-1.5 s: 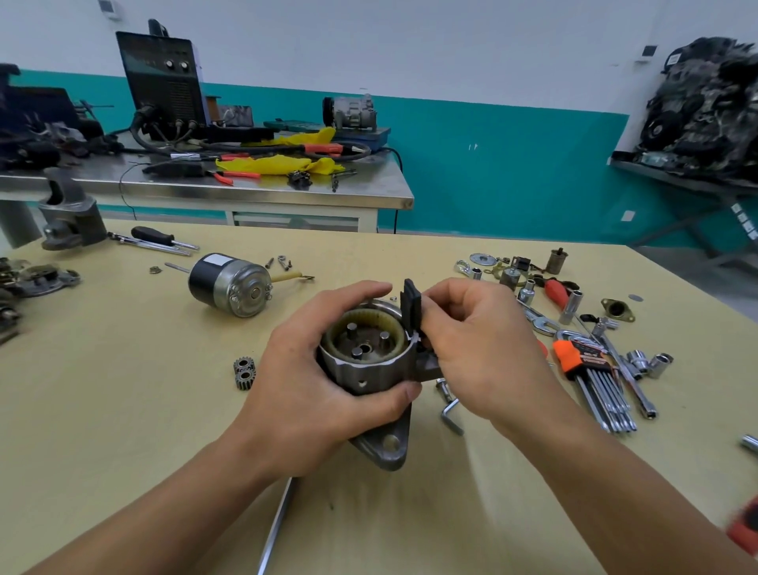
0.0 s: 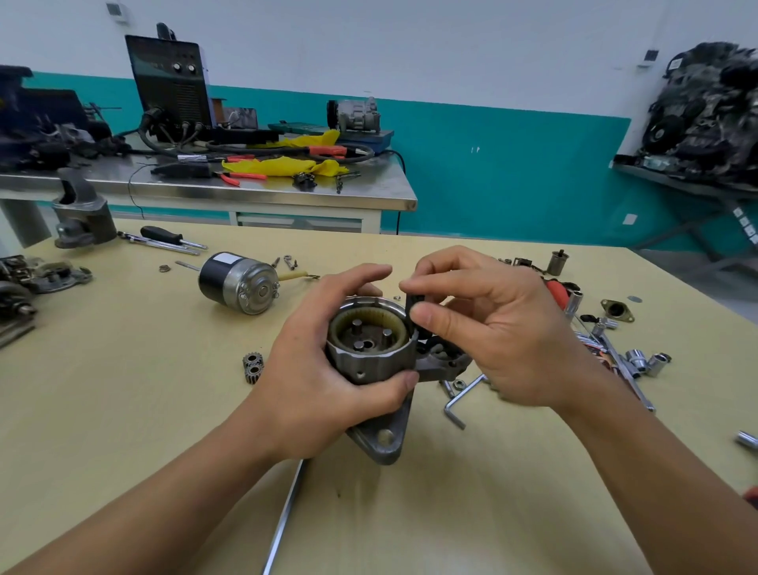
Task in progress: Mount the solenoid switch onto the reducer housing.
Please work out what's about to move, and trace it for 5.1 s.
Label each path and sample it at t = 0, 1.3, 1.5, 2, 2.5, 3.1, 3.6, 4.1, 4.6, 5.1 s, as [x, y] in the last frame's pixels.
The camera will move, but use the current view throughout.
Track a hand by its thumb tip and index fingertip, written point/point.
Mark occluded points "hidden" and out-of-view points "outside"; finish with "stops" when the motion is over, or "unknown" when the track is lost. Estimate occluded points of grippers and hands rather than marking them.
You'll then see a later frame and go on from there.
gray metal reducer housing: [379, 370] [351, 359] [353, 357] [362, 356] [356, 361] [361, 367] [359, 365] [364, 351] stops
cylindrical solenoid switch: hidden hidden [390, 307] [456, 256] [435, 288] [438, 307] [429, 302] [423, 278] [422, 274] [413, 273]
black rubber seal: [415, 308] [382, 326] [382, 324] [390, 320] [388, 322] [395, 322] [391, 319] [397, 318] [393, 306] [395, 318]
left hand: [410, 379]/[388, 268] [369, 380]/[388, 282] [371, 377]/[388, 277] [383, 378]/[400, 295] [380, 375]/[397, 294] [390, 368]/[396, 302] [388, 355]/[399, 302] [400, 359]/[356, 261] [418, 353]/[357, 272] [414, 348]/[359, 286]
right hand: [416, 312]/[398, 281] [376, 335]/[350, 328] [384, 327]/[372, 313] [468, 257]/[443, 229] [434, 288]/[418, 265] [423, 288]/[400, 281] [437, 283]/[399, 278] [374, 288]/[382, 284] [389, 299]/[393, 283] [377, 302]/[389, 281]

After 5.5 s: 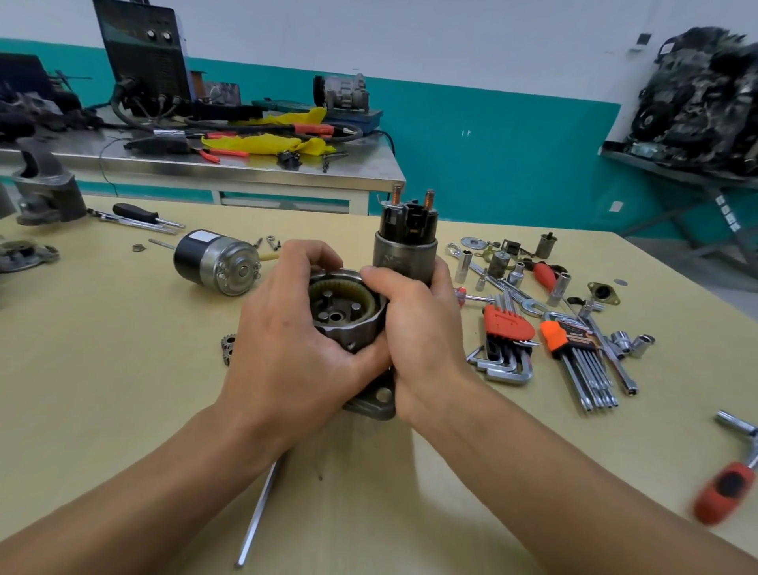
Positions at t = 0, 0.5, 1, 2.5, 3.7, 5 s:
gray metal reducer housing: [352, 328] [344, 339] [330, 333] [301, 356] [335, 356] [328, 358]
cylindrical solenoid switch: [404, 251] [421, 278] [409, 283] [345, 246] [324, 256] [319, 259]
small silver bolt: [432, 367] [432, 367] [432, 367] [427, 365] [384, 319] [376, 317]
short silver hex key: [449, 373] [449, 373] [449, 373] [455, 395] hidden hidden
left hand: [398, 329]/[341, 261] [375, 340]/[346, 253] [361, 328]/[341, 262] [345, 267]/[326, 156] [328, 250]/[314, 239] [321, 242]/[296, 219]
right hand: [358, 273]/[379, 245] [409, 235]/[381, 242] [380, 280]/[373, 255] [422, 351]/[429, 361] [387, 317]/[386, 324] [382, 328]/[377, 321]

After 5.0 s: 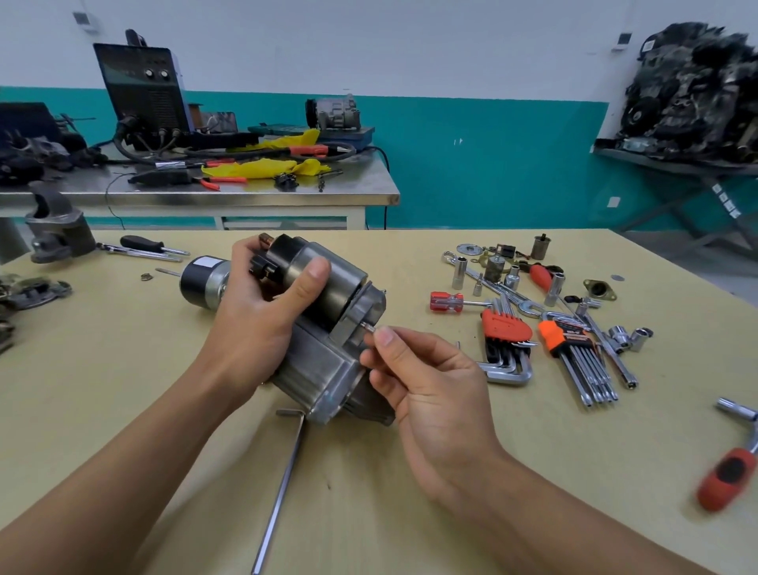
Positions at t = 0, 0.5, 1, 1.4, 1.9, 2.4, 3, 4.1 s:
gray metal reducer housing: [329, 370] [325, 372] [324, 370] [325, 377] [317, 373] [305, 370] [306, 371] [312, 376]
cylindrical solenoid switch: [315, 277] [321, 279] [316, 280] [317, 285] [309, 280] [292, 283] [289, 284] [290, 290]
small silver bolt: [368, 328] [373, 327] [370, 330] [375, 331] [361, 327] [341, 318] [347, 316] [351, 310]
left hand: [315, 261]/[292, 241] [328, 278]/[301, 244] [329, 281]/[302, 239] [320, 294]/[294, 238] [314, 276]/[306, 237] [290, 267]/[301, 261] [293, 286]/[282, 247] [304, 309]/[291, 255]
right hand: [377, 338]/[373, 332] [383, 331]/[376, 332] [361, 340]/[362, 331] [372, 342]/[369, 330] [360, 336]/[360, 331] [326, 329]/[348, 311] [336, 324]/[351, 275] [354, 321]/[355, 309]

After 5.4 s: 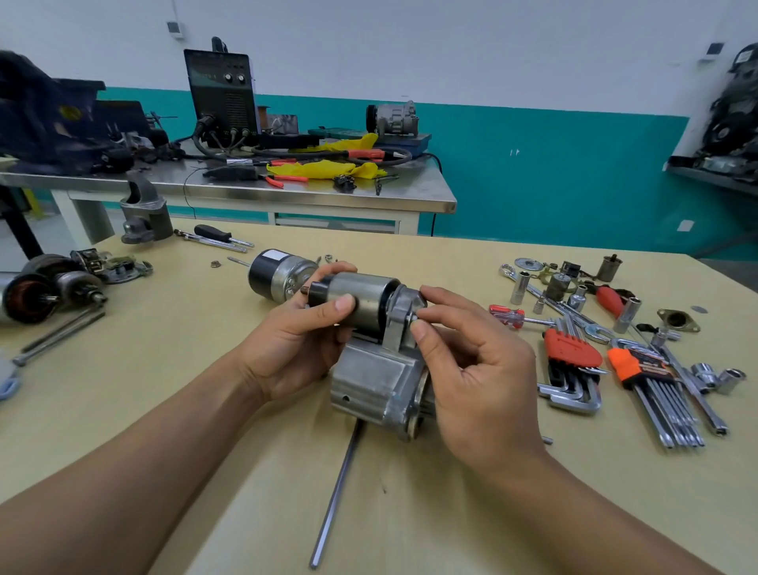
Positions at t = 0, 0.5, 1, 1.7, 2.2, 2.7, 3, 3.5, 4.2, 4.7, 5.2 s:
gray metal reducer housing: [381, 383] [390, 384] [394, 384] [400, 388] [404, 387] [405, 391] [402, 393] [412, 399] [412, 401] stops
cylindrical solenoid switch: [353, 301] [364, 298] [368, 301] [372, 301] [377, 302] [378, 304] [373, 307] [380, 313] stops
small silver bolt: [412, 318] [429, 319] [431, 321] [435, 322] [438, 320] [444, 328] [437, 327] [444, 330] stops
left hand: [359, 311]/[360, 271] [353, 267]/[364, 267] [372, 286]/[366, 272] [369, 288]/[372, 273] [367, 284]/[377, 271] [366, 285]/[378, 272] [358, 291]/[376, 273] [378, 303]/[383, 277] [371, 306]/[383, 282] stops
right hand: [419, 329]/[414, 307] [434, 327]/[431, 314] [436, 322]/[432, 314] [438, 325]/[436, 302] [439, 320]/[440, 300] [445, 329]/[447, 310] [435, 340]/[439, 332] [448, 336]/[448, 331] stops

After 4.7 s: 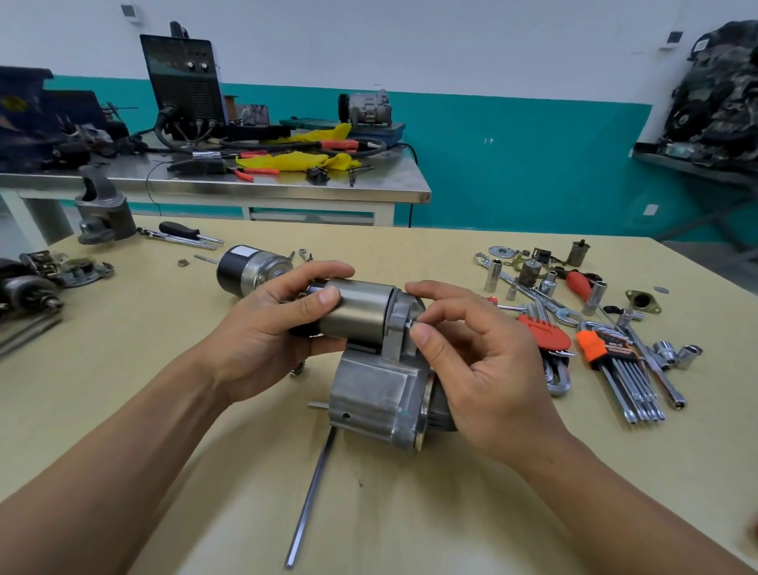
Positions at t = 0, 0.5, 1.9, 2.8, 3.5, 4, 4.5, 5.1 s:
gray metal reducer housing: [384, 396] [387, 398] [385, 399] [387, 400] [386, 403] [387, 404] [391, 409] [399, 406]
left hand: [338, 300]/[354, 274] [341, 301]/[357, 274] [369, 336]/[400, 307] [358, 323]/[394, 301] [366, 333]/[402, 303] [375, 342]/[408, 307] [394, 346]/[410, 321] [394, 345]/[406, 328]
right hand: [416, 326]/[412, 326] [416, 324]/[416, 327] [388, 351]/[383, 318] [415, 322]/[394, 299] [416, 323]/[389, 295] [415, 326]/[391, 295] [414, 332]/[416, 309] [426, 336]/[417, 320]

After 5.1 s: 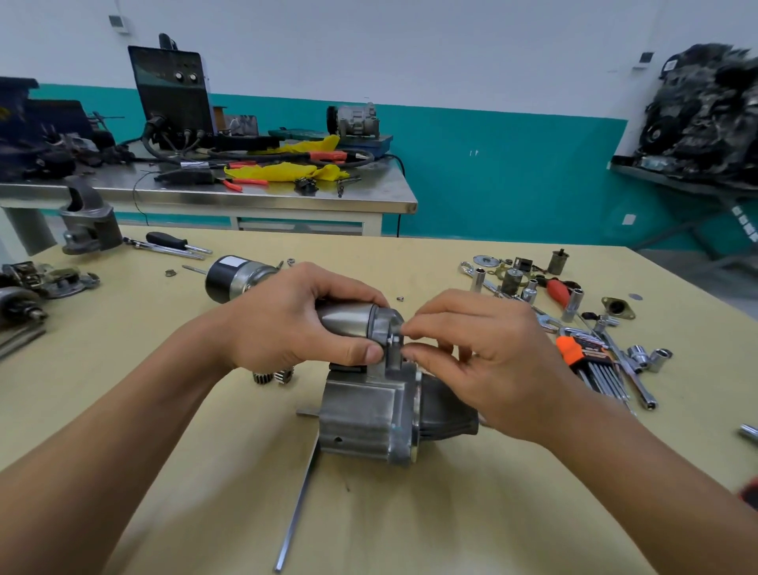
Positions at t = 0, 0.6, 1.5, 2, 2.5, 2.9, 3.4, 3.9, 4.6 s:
gray metal reducer housing: [385, 411] [388, 411] [403, 412] [412, 408] [410, 408] [410, 408] [423, 397] [398, 379] [323, 287]
cylindrical solenoid switch: [333, 324] [335, 324] [357, 328] [360, 328] [361, 327] [362, 328] [354, 339] [311, 354] [226, 275]
small silver bolt: [397, 339] [396, 340] [418, 348] [420, 344] [420, 343] [420, 345] [415, 362] [373, 380] [293, 272]
left hand: [380, 352]/[391, 336] [384, 351]/[392, 334] [400, 363]/[409, 333] [407, 359]/[417, 322] [410, 357]/[417, 324] [411, 355]/[418, 322] [397, 376]/[415, 321] [364, 382]/[370, 322] [283, 287]/[266, 228]
right hand: [410, 343]/[401, 328] [403, 341]/[402, 351] [426, 343]/[435, 361] [416, 338]/[422, 375] [415, 330]/[427, 376] [414, 326]/[435, 377] [498, 267]/[471, 329] [514, 296]/[501, 332] [405, 355]/[423, 360]

